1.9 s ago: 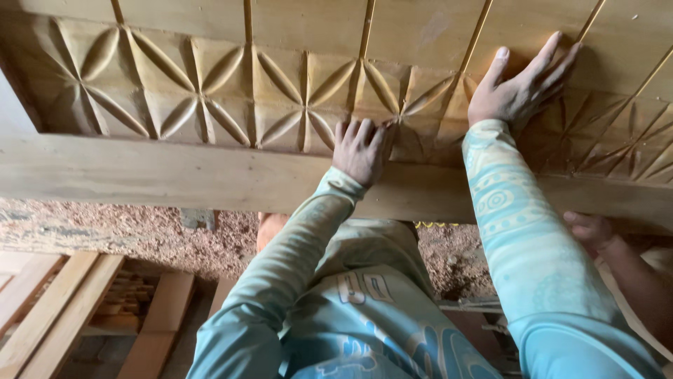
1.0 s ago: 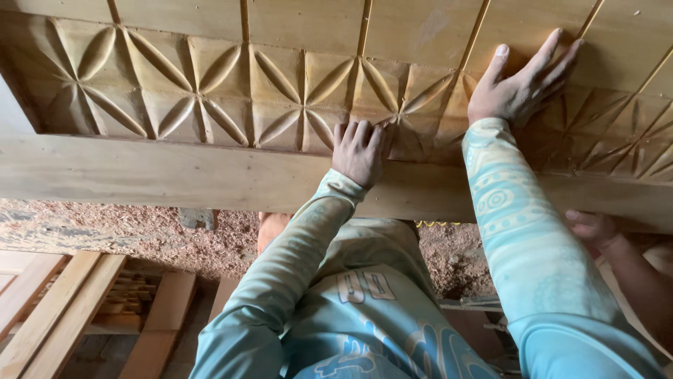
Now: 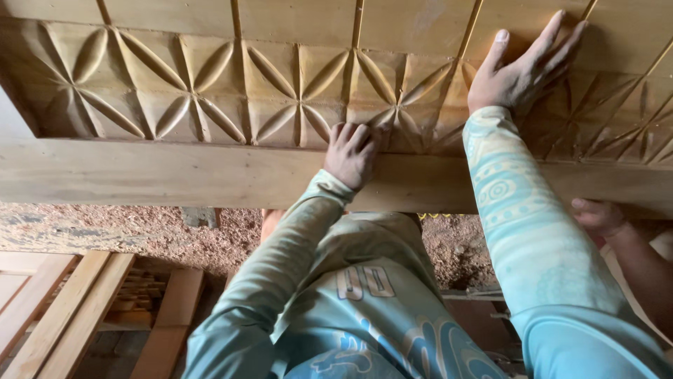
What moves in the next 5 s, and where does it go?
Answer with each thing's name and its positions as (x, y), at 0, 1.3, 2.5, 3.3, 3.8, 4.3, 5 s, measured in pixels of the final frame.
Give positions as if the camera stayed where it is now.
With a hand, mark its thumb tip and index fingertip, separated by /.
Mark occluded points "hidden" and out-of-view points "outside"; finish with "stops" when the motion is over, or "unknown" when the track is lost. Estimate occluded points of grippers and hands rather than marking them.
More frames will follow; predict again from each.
small folded piece of reddish-brown sandpaper: (374, 130) (387, 121) (366, 180) (379, 182) (346, 154) (317, 136) (330, 136)
left hand: (374, 154)/(377, 136) (382, 149)/(386, 130) (373, 176)/(368, 181) (378, 180)/(377, 183) (283, 178)/(264, 174) (238, 159)/(203, 160) (232, 156)/(198, 158)
right hand: (503, 42)/(564, 16) (510, 36)/(570, 9) (372, 195)/(368, 176) (386, 192)/(379, 174) (371, 164)/(349, 156) (351, 187)/(325, 138) (350, 190)/(328, 138)

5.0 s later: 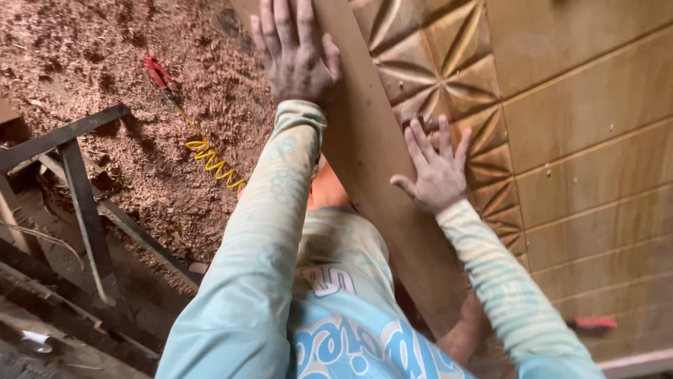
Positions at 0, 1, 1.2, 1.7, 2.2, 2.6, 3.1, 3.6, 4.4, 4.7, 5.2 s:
small folded piece of reddish-brown sandpaper: (419, 124) (418, 123) (415, 115) (416, 127) (413, 128) (408, 107) (422, 126) (414, 103) (414, 107) (410, 101) (416, 120)
left hand: (328, 35)/outside (335, 36)/(313, 1) (334, 40)/(312, 7) (333, 45)/(309, 11) (332, 41)/outside (330, 45)/outside (333, 32)/outside (329, 37)/outside (330, 34)/outside (331, 37)/outside (327, 35)/outside
right hand: (386, 176)/(408, 122) (386, 168)/(414, 116) (390, 170)/(411, 118) (403, 182)/(412, 135) (394, 174)/(408, 124) (386, 160)/(405, 112) (387, 166)/(417, 118) (380, 141)/(424, 95) (383, 161)/(411, 107) (385, 161)/(410, 108) (387, 166)/(411, 113)

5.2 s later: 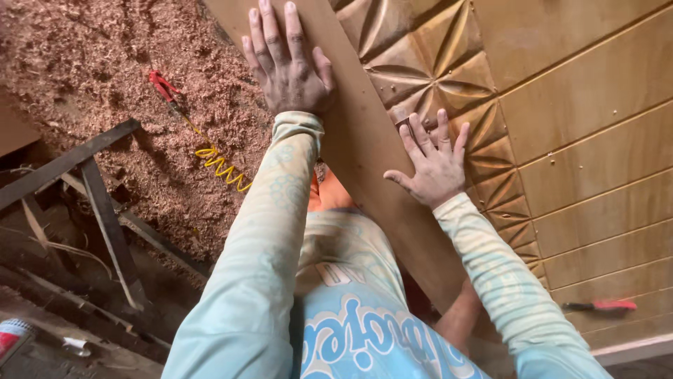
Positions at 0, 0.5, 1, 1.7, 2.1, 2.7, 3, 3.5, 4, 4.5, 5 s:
small folded piece of reddish-brown sandpaper: (408, 123) (389, 134) (387, 123) (387, 122) (410, 109) (403, 112) (399, 113) (393, 115) (392, 115) (393, 121) (394, 126)
left hand: (313, 46)/outside (305, 79)/(274, 39) (307, 73)/(274, 33) (309, 75)/(275, 34) (309, 76)/(276, 36) (301, 71)/(272, 34) (309, 67)/(271, 26) (316, 59)/(288, 14) stops
right hand: (381, 170)/(403, 116) (386, 165)/(388, 128) (402, 152)/(389, 129) (406, 147)/(392, 124) (411, 142)/(402, 119) (407, 144)/(402, 126) (397, 144)/(393, 127) (401, 139)/(395, 121) (402, 132)/(397, 116) (405, 129)/(399, 116) (421, 116)/(414, 108)

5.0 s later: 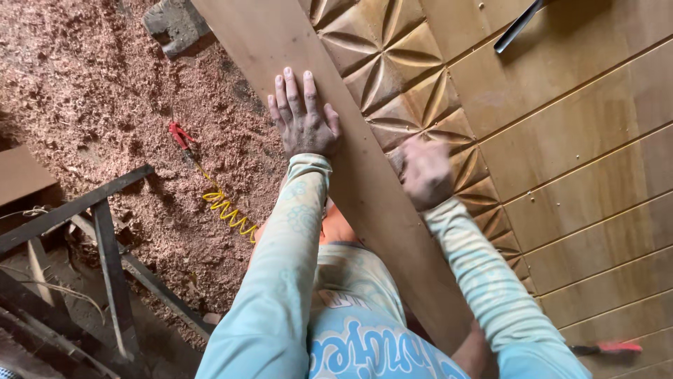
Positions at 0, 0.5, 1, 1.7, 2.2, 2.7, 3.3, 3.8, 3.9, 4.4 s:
small folded piece of reddish-brown sandpaper: (396, 158) (399, 158) (448, 156) (416, 150) (422, 149) (421, 150) (427, 133) hidden hidden hidden
left hand: (328, 108)/(305, 72) (328, 107)/(306, 73) (327, 106)/(306, 70) (329, 104)/(307, 68) (331, 108)/(309, 72) (330, 103)/(307, 66) (326, 98)/(305, 63) (366, 137)/(386, 113) (378, 143)/(396, 124) (410, 153)/(414, 123)
right hand: (420, 149)/(413, 142) (412, 158)/(405, 152) (457, 158)/(452, 153) (377, 185)/(412, 153) (376, 187)/(421, 149) (378, 187)/(418, 149) (380, 178)/(425, 142) (393, 181)/(416, 147) (388, 185)/(414, 151) (409, 166)/(431, 140)

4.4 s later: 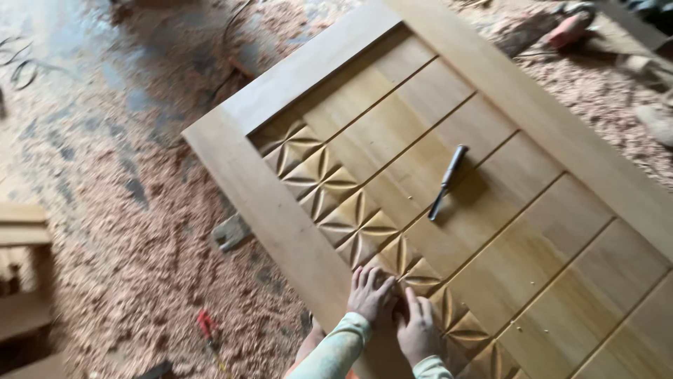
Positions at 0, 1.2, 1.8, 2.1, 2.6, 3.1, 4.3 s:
small folded piece of reddish-brown sandpaper: hidden (399, 316) (405, 313) (418, 324) (419, 331) (412, 328) (402, 347)
left hand: (397, 300)/(394, 278) (354, 272)/(339, 248) (356, 278)/(342, 255) (364, 285)/(345, 259) (349, 272)/(329, 247) (345, 287)/(331, 263) (353, 279)/(339, 254)
right hand: (401, 313)/(411, 290) (397, 323)/(426, 303) (400, 324)/(433, 305) (405, 337)/(439, 316) (410, 336)/(443, 312) (409, 335)/(419, 330) (398, 344)/(406, 351)

